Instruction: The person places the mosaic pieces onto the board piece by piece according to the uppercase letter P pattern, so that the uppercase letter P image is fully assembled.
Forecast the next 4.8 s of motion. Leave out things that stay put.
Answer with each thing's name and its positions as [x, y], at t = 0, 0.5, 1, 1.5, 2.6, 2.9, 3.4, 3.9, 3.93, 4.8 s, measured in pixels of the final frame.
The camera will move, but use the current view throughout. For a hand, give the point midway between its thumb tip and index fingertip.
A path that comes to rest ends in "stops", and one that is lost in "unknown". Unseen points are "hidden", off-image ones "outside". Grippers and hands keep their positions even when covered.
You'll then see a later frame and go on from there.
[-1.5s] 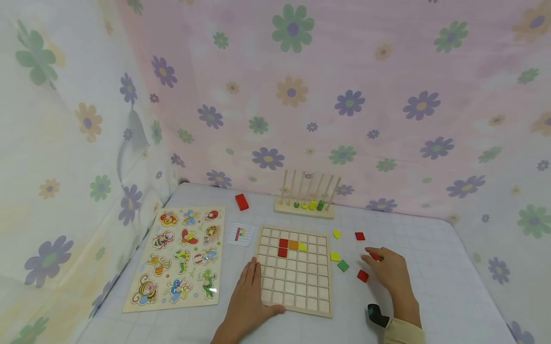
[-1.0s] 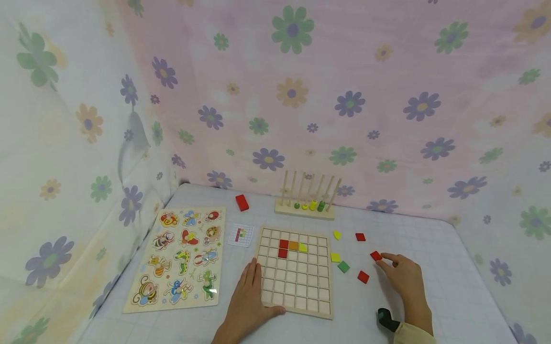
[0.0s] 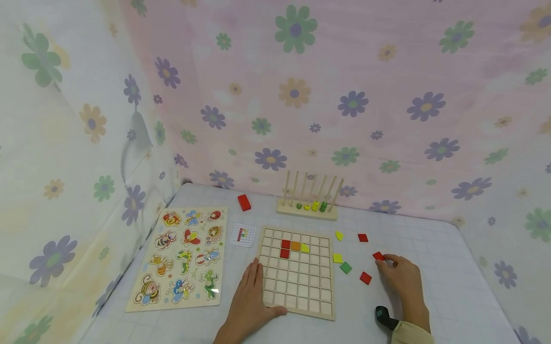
red square tile: [378, 256] [378, 256] [376, 254] [370, 254] [345, 253] [334, 254] [317, 255] [299, 257] [297, 257] [283, 264]
right hand: [387, 262] [387, 262] [383, 260] [378, 259] [352, 258] [341, 258] [325, 259] [305, 262] [304, 262] [291, 267]

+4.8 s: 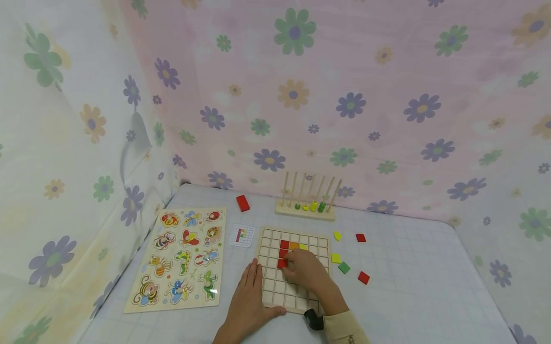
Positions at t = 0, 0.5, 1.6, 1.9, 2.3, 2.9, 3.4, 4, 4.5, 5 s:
right hand: [289, 267] [289, 267] [284, 267] [292, 262] [314, 261] [359, 268] [368, 278] [369, 280] [369, 280] [362, 275]

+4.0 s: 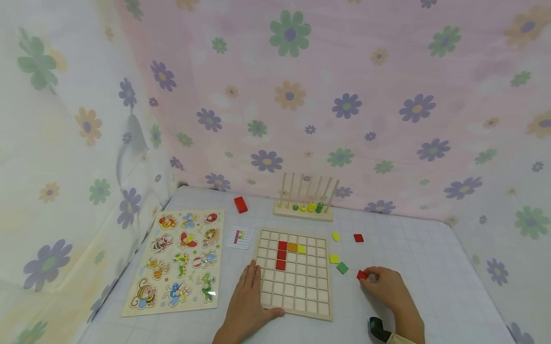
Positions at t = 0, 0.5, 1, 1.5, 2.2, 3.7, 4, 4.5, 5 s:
red square tile: [362, 275] [361, 276] [357, 271] [342, 270] [324, 269] [280, 276] stops
right hand: [367, 280] [367, 280] [360, 275] [345, 274] [327, 272] [284, 280] stops

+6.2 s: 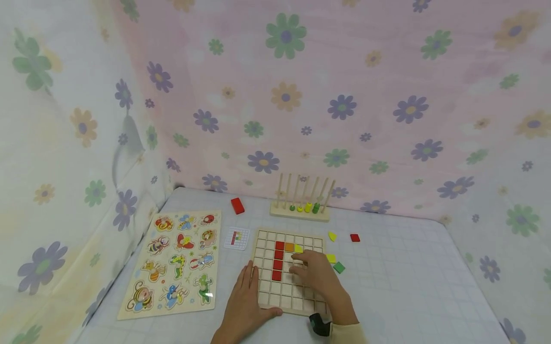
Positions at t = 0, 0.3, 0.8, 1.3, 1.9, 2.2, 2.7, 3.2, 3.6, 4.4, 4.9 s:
red square tile: [355, 238] [355, 238] [355, 238] [355, 238] [354, 238] [355, 240] [354, 240] [345, 244] [333, 250] [301, 269] [279, 282]
right hand: [295, 265] [328, 250] [359, 242] [363, 240] [364, 243] [364, 244] [363, 245] [353, 250] [341, 255] [308, 273] [287, 286]

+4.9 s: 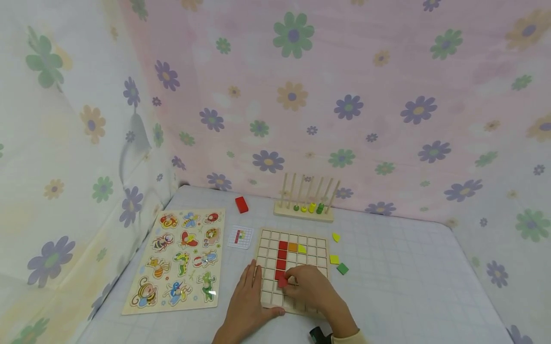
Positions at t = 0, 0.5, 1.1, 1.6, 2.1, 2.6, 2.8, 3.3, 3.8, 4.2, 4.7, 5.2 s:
green square tile: [343, 269] [343, 269] [343, 269] [343, 269] [343, 269] [343, 269] [343, 269] [343, 269] [342, 268] [343, 269] [335, 265] [312, 267]
right hand: [290, 286] [287, 290] [287, 292] [286, 292] [284, 292] [303, 274] [324, 267] [350, 272] [350, 274] [352, 275] [343, 269] [319, 271]

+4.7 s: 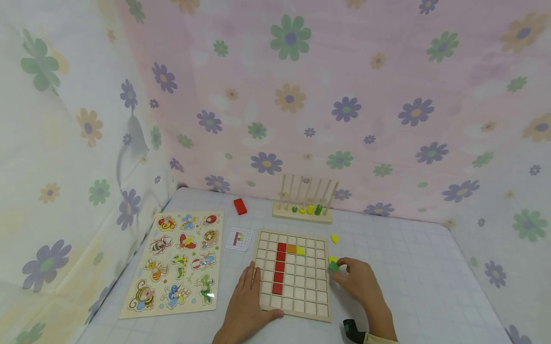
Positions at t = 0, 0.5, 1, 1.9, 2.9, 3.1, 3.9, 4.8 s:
green square tile: [333, 267] [311, 269] [295, 269] [289, 268] stops
right hand: [341, 271] [318, 273] [303, 272] [296, 272] [339, 240] [339, 241] [342, 241] [335, 247]

